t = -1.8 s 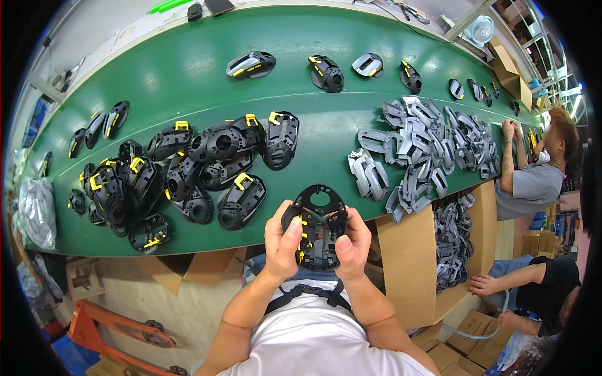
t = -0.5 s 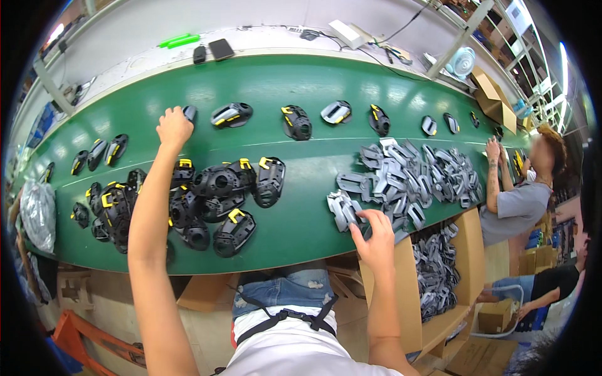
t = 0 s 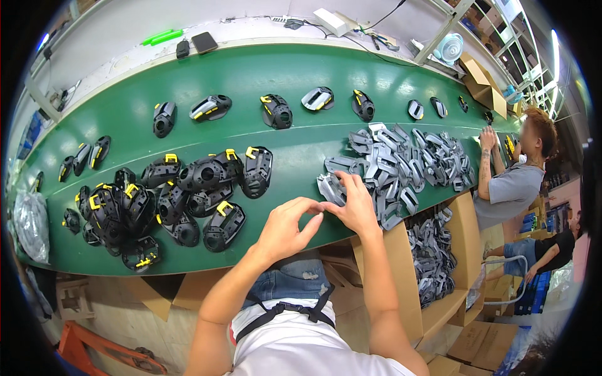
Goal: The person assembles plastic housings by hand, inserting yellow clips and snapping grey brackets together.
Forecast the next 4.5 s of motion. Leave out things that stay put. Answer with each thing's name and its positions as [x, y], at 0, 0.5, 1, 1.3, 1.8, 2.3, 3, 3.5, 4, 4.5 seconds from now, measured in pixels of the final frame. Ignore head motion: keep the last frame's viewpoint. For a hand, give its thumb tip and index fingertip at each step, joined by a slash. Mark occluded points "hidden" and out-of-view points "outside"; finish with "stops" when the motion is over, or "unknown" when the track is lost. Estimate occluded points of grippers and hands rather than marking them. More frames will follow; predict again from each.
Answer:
grey slotted bracket: [341, 189] [350, 195] [294, 265] [285, 270] [289, 267] [290, 262] [292, 259] stops
left hand: [320, 218]/[320, 209] [306, 231]/[308, 224] [301, 247]/[299, 252] [298, 252]/[298, 262] [296, 256]/[295, 268] [301, 251]/[299, 261] [302, 245]/[300, 255] [302, 246]/[299, 258] [304, 240]/[303, 253] [309, 243]/[308, 254]
right hand: [326, 206]/[341, 175] [342, 202]/[356, 177] [310, 253]/[311, 243] [306, 252]/[307, 259] [310, 250]/[308, 263] [309, 248]/[309, 259] [313, 242]/[311, 255] [315, 243]/[312, 257] [316, 247]/[315, 257] [326, 241]/[320, 256]

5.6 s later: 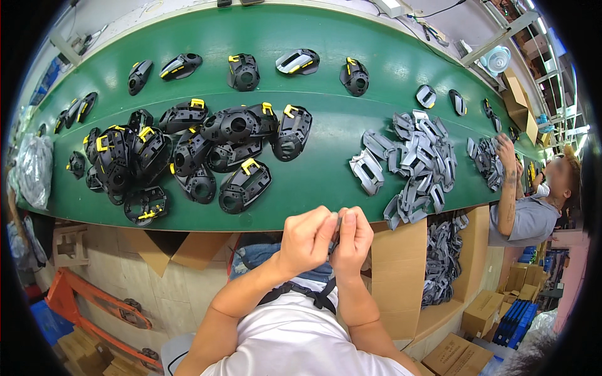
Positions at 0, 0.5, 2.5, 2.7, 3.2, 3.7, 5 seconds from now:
grey slotted bracket: [336, 235] [333, 237] [339, 231] [335, 222] [335, 210] [315, 190] [321, 211]
black housing with yellow clip: [243, 72] [243, 72] [247, 37] [319, 174] [333, 210] [333, 194] [318, 211]
left hand: [336, 216]/[329, 228] [334, 217]/[328, 227] [266, 61]/[236, 40] [328, 173]/[314, 148] [331, 216]/[323, 193] [314, 203]/[302, 181] [317, 213]/[310, 196]
right hand: [351, 211]/[342, 228] [349, 211]/[339, 228] [354, 230]/[355, 220] [354, 213]/[351, 200] [348, 200]/[358, 194] [332, 201]/[340, 188] [337, 216]/[345, 197]

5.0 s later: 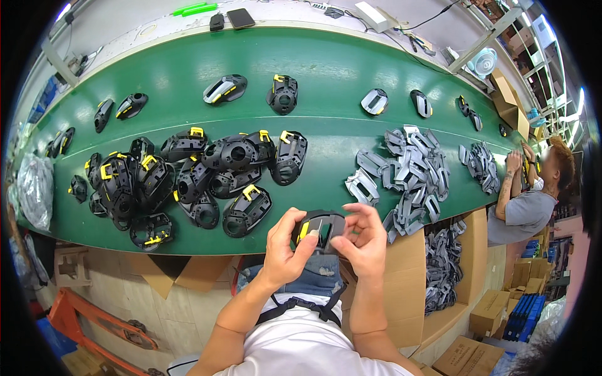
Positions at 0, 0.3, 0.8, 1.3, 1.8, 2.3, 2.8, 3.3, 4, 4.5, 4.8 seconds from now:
grey slotted bracket: [322, 231] [325, 240] [324, 261] [313, 285] [319, 267] [320, 241] [318, 229] [321, 234] [316, 277] hidden hidden
black housing with yellow clip: [319, 232] [321, 241] [323, 255] [312, 269] [319, 262] [318, 245] [318, 237] [320, 240] [314, 262] [320, 255] [315, 246]
left hand: [317, 234]/[310, 217] [326, 247]/[316, 227] [318, 266]/[317, 242] [307, 294]/[306, 263] [320, 276]/[311, 260] [321, 242]/[316, 239] [321, 239]/[322, 220] [319, 246]/[318, 229] [307, 283]/[311, 262] [296, 246]/[318, 227] [306, 249]/[305, 230]
right hand: [337, 235]/[343, 217] [336, 246]/[338, 224] [327, 271]/[337, 247] [308, 290]/[317, 272] [322, 275]/[326, 259] [321, 261]/[323, 228] [326, 254]/[324, 218] [327, 265]/[327, 219] [320, 280]/[324, 262] [321, 283]/[312, 283] [343, 277]/[347, 228]

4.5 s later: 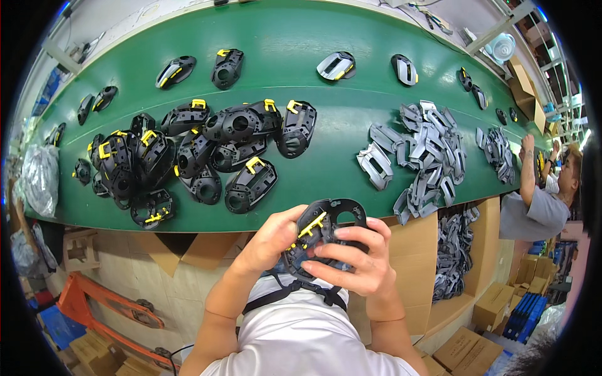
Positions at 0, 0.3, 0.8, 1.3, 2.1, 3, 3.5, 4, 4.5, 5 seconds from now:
grey slotted bracket: hidden hidden hidden hidden hidden [275, 64] [235, 47] stops
black housing with yellow clip: [325, 237] [317, 225] [315, 231] [312, 224] [320, 218] [271, 67] [233, 52] stops
grey slotted bracket: [375, 165] [375, 165] [375, 165] [375, 165] [375, 165] [375, 165] [376, 163] [341, 176] [342, 234] [340, 238]
left hand: [299, 225]/[325, 204] [311, 228]/[311, 207] [310, 230]/[309, 227] [304, 222]/[305, 219] [314, 224]/[309, 205] [282, 83]/[262, 69] [310, 97]/[306, 76] [341, 174]/[341, 161] [343, 213]/[340, 220] [337, 215]/[337, 228]
right hand: [326, 265]/[316, 266] [349, 261]/[357, 207] [335, 255]/[332, 225] [335, 245]/[325, 218] [328, 226]/[326, 216] [363, 200]/[380, 176] [372, 176]/[392, 152] [347, 189]/[354, 174] [351, 214]/[347, 221] [353, 215]/[343, 234]

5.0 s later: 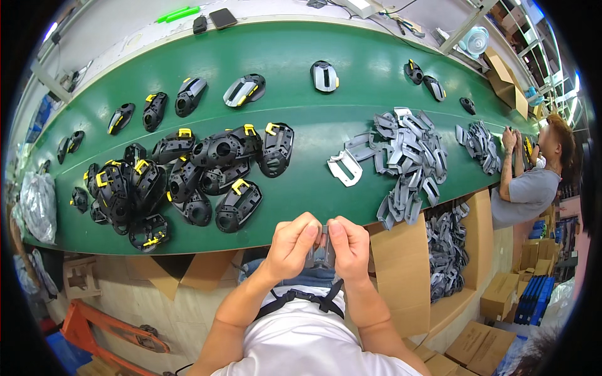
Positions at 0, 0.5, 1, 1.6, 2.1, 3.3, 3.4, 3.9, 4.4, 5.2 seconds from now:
grey slotted bracket: [322, 247] [325, 247] [333, 248] [324, 233] [323, 243] [316, 242] [312, 244] [301, 239] [293, 247] [306, 227]
left hand: [317, 227]/[319, 238] [321, 227]/[323, 237] [326, 232]/[330, 241] [322, 234]/[322, 238] [317, 227]/[320, 235] [309, 232]/[308, 236] [304, 233]/[303, 236] [297, 234]/[295, 231] [293, 249]/[287, 244] [136, 96]/[130, 96]
right hand: [332, 225]/[326, 243] [334, 230]/[332, 241] [346, 231]/[339, 245] [334, 219]/[332, 239] [335, 224]/[334, 241] [326, 235]/[320, 232] [322, 237]/[315, 230] [319, 233]/[309, 221] [306, 240]/[298, 233] [326, 219]/[320, 208]

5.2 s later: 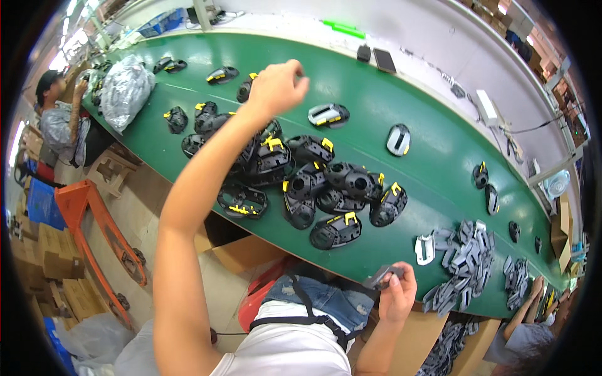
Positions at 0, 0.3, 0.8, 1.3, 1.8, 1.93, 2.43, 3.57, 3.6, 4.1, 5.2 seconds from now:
grey slotted bracket: [382, 276] [394, 296] [408, 298] [406, 298] [360, 285] [366, 287] [359, 281] [357, 314] [358, 316] [350, 328] [345, 328]
black housing with yellow clip: [246, 89] [246, 89] [250, 88] [250, 45] [294, 260] [322, 265] [350, 276] [344, 309] [345, 309] [345, 314] [340, 313]
left hand: [303, 84]/[295, 79] [256, 90]/[239, 81] [251, 97]/[244, 88] [258, 59]/[246, 42] [303, 285]/[295, 249] [320, 266]/[320, 254] [351, 283]/[352, 263] [357, 316]/[361, 302] [357, 317]/[360, 303] [349, 353]/[356, 317] [358, 345]/[353, 313]
right hand: [399, 278]/[397, 267] [406, 296]/[408, 287] [420, 302]/[420, 293] [418, 300]/[419, 293] [372, 283]/[375, 274] [381, 285]/[384, 276] [374, 277]/[380, 273] [355, 321]/[367, 307] [353, 322]/[366, 308] [345, 337]/[365, 319] [351, 330]/[359, 319]

